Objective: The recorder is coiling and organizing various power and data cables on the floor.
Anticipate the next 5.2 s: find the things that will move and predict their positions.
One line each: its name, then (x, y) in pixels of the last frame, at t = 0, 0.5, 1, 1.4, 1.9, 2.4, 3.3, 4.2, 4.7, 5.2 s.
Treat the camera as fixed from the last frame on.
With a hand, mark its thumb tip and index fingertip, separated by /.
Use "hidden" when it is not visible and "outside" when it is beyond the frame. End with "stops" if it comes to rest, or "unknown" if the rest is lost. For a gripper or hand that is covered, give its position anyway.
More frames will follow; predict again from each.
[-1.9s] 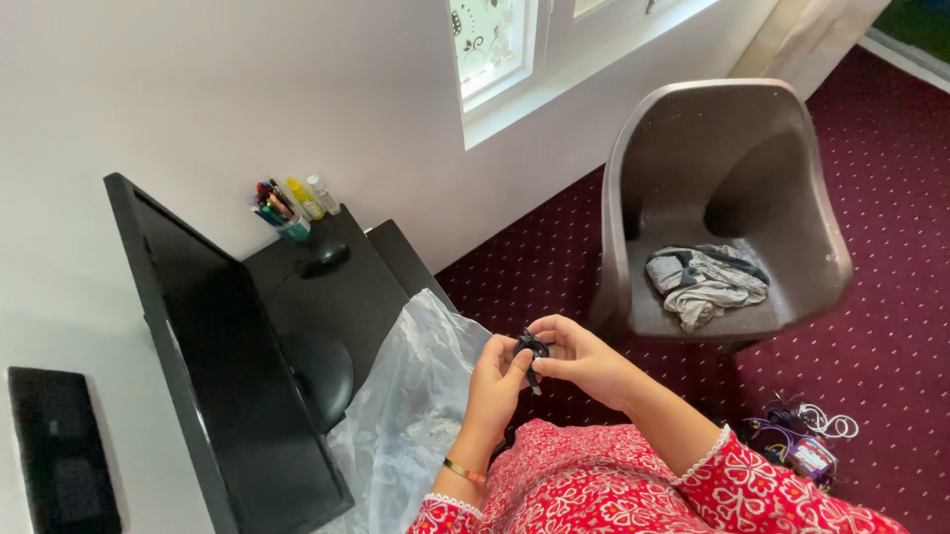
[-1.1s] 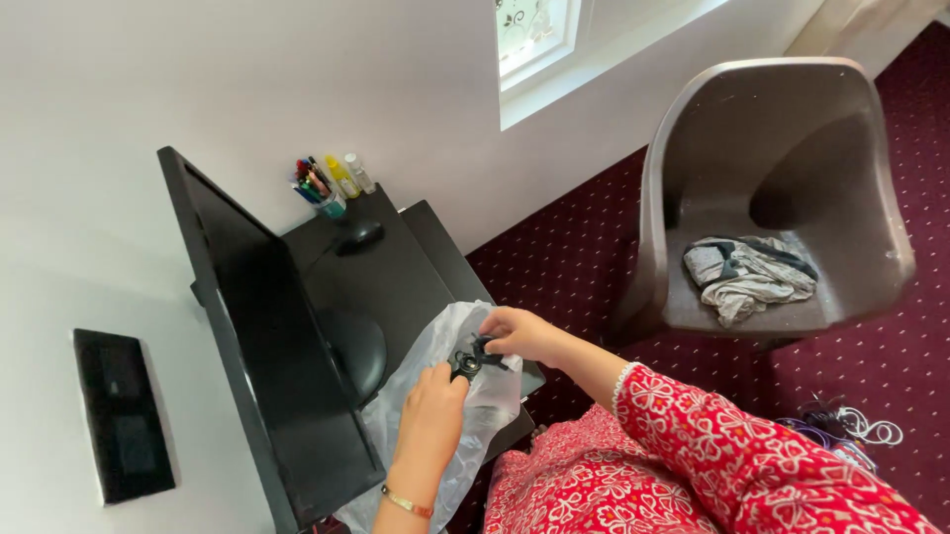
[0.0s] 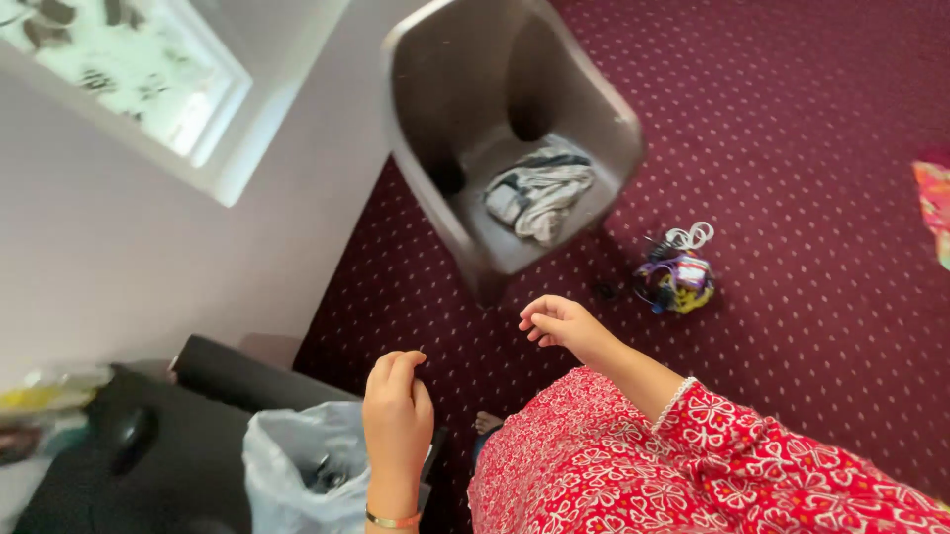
black cable with blue connectors: (653, 297) (653, 297) (653, 297) (653, 297) (653, 297) (653, 297) (635, 302) (632, 292) (652, 306) (652, 306)
black three-pin power cord: (604, 288) (604, 288) (604, 288) (604, 288) (604, 288) (604, 288) (604, 288) (604, 288) (587, 284) (632, 275)
left hand: (412, 377)/(418, 357) (588, 300)/(595, 290) (649, 296)/(654, 294) (637, 319)/(644, 320) (611, 335)/(615, 335) (624, 323)/(626, 321) (622, 327)/(626, 326) (624, 323)/(628, 322) (617, 327)/(618, 325) (607, 321)/(603, 322)
right hand: (534, 317)/(525, 318) (733, 283)/(725, 281) (715, 288)/(705, 290) (666, 361)/(660, 367) (619, 337)/(615, 340) (618, 334)/(614, 334) (630, 315)/(637, 313) (619, 305)/(624, 294) (577, 307)/(586, 294) (633, 301)/(625, 297)

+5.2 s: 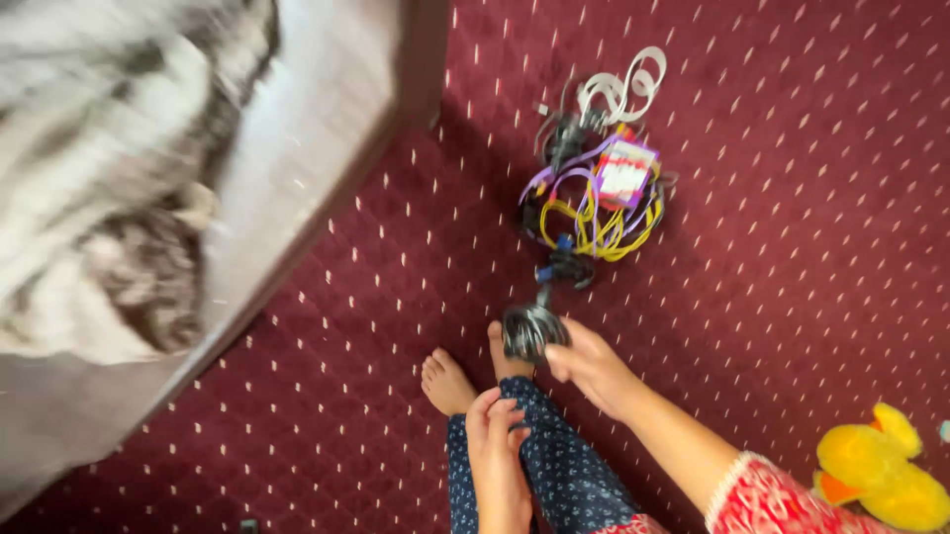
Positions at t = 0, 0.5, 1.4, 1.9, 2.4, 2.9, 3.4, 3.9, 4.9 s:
left hand: (501, 404)/(499, 390) outside unknown
right hand: (549, 351)/(534, 328) outside unknown

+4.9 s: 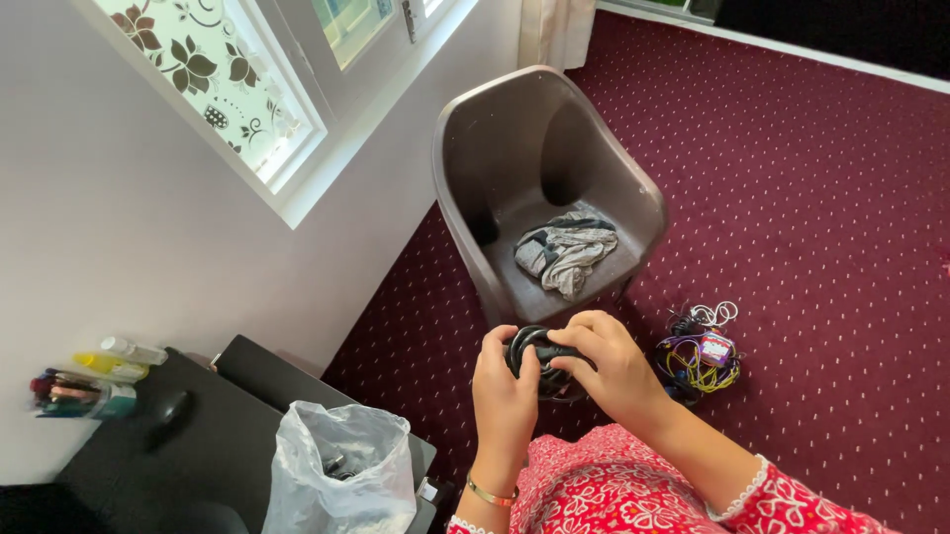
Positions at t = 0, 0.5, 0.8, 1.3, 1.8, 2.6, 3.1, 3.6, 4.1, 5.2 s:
black three-pin power cord: (540, 360) (521, 356) (513, 349) (548, 327) (575, 322) (625, 313) (655, 283) (657, 287) (634, 287) (610, 278)
left hand: (529, 347)/(514, 331) (498, 345)/(492, 334) (483, 337)/(481, 322) (505, 328)/(520, 310) (532, 322)/(543, 326) (606, 280)/(615, 260) (642, 265)/(637, 250) (633, 266)/(623, 274) (613, 270)/(608, 264) (605, 256)/(593, 260)
right hand: (555, 365)/(556, 338) (611, 315)/(607, 313) (607, 311)/(605, 310) (574, 346)/(560, 323) (627, 331)/(592, 312) (634, 340)/(620, 295) (671, 262)/(644, 259) (664, 284)/(666, 271) (734, 217)/(718, 215) (710, 225)/(695, 203)

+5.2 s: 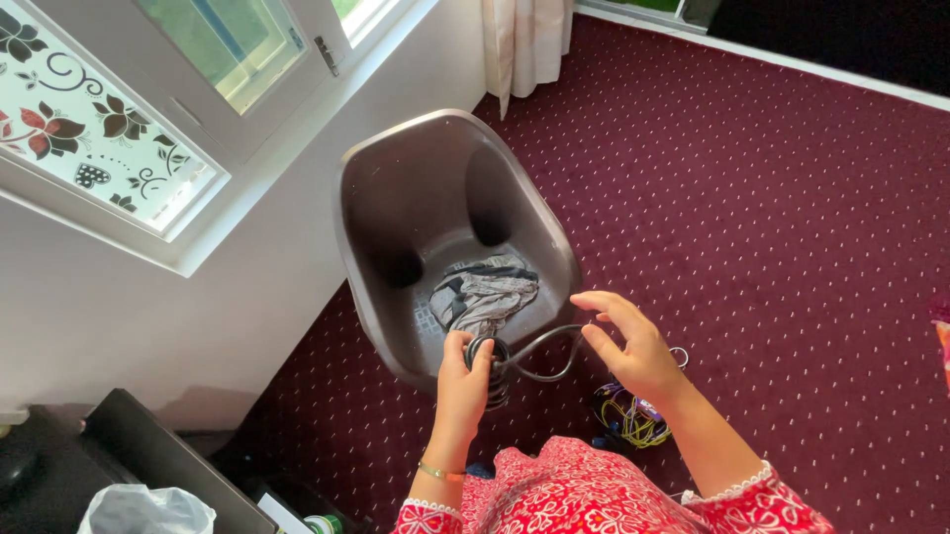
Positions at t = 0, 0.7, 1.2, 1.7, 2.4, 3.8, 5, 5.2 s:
black three-pin power cord: (493, 366) (534, 358) (507, 360) (525, 389) (454, 398) (425, 425) (431, 429) (433, 433)
left hand: (489, 342)/(480, 343) (524, 324)/(524, 325) (483, 328)/(489, 326) (520, 380)/(520, 332) (445, 396)/(443, 376) (402, 417)/(416, 435) (369, 409)/(388, 424) (397, 398)/(413, 389)
right hand: (587, 328)/(578, 299) (582, 335)/(568, 344) (578, 340)/(563, 329) (533, 352)/(525, 314) (636, 309)/(615, 314) (492, 409)/(500, 392) (454, 440)/(454, 411) (452, 442)/(451, 416)

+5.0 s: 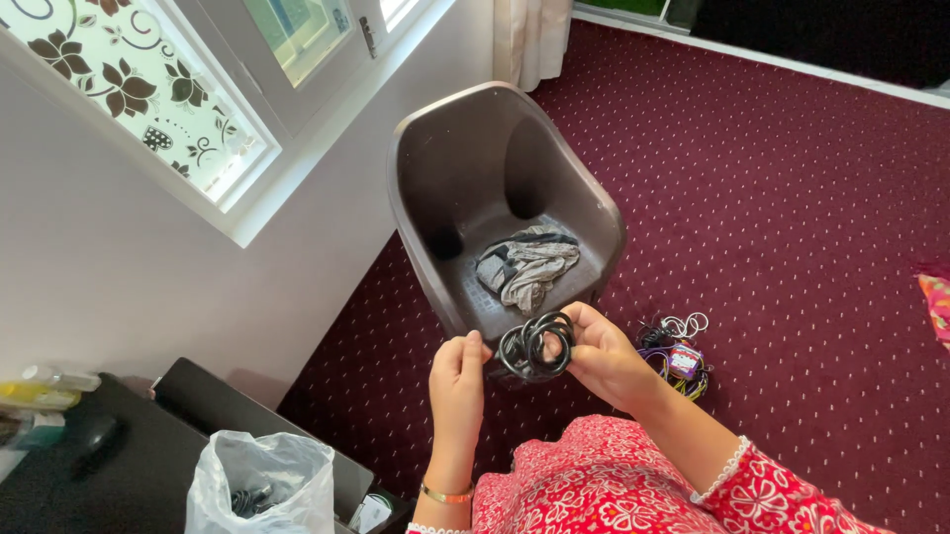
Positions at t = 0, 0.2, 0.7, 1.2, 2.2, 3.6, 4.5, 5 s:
black three-pin power cord: (536, 347) (534, 354) (551, 356) (541, 353) (523, 337) (575, 322) (526, 332) (507, 349)
left hand: (473, 336)/(484, 355) (493, 327)/(503, 322) (507, 348)/(509, 340) (527, 333)/(529, 334) (502, 331)/(492, 320) (402, 377)/(400, 375) (457, 336)/(470, 318) (504, 345)/(505, 330)
right hand: (564, 350)/(559, 327) (559, 355)/(554, 333) (584, 352)/(592, 338) (562, 340)/(554, 316) (569, 339)/(556, 345) (765, 236)/(748, 245) (559, 316)/(549, 331) (532, 347)/(524, 354)

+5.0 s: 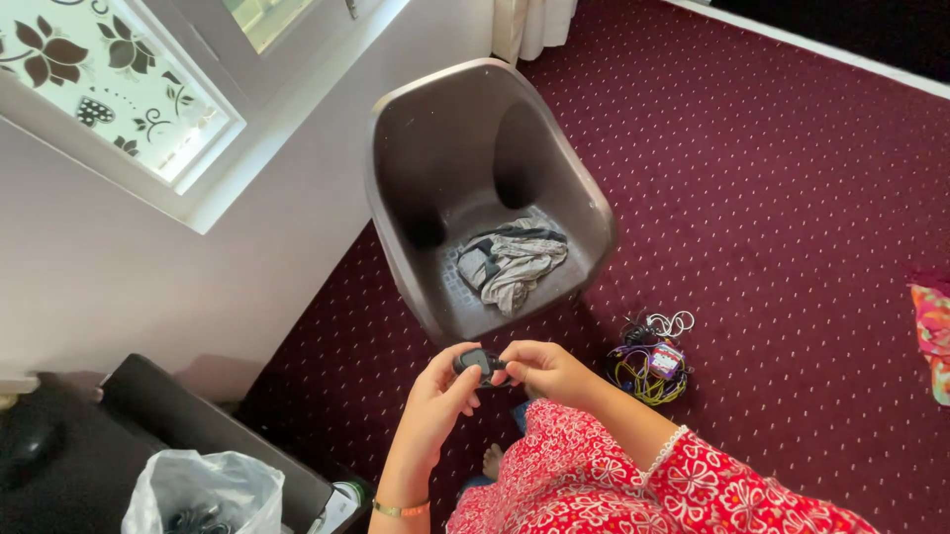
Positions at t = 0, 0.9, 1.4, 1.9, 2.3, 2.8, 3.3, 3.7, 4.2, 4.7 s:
black three-pin power cord: (481, 369) hidden hidden hidden (480, 361) (492, 362) (487, 346) (481, 342) (489, 332) (468, 316)
grey and black cloth: (511, 261) (504, 297) (499, 272) (504, 222) (530, 255) (468, 321) (476, 315) (467, 284) (460, 296) (488, 284)
right hand: (508, 368)/(500, 374) (540, 261)/(539, 255) (517, 242)/(521, 245) (534, 186)/(529, 188) (572, 210)/(562, 212) (499, 350)/(498, 338) (519, 282)/(518, 288) (505, 315)/(507, 313) (487, 323)/(497, 313) (524, 249)/(518, 255)

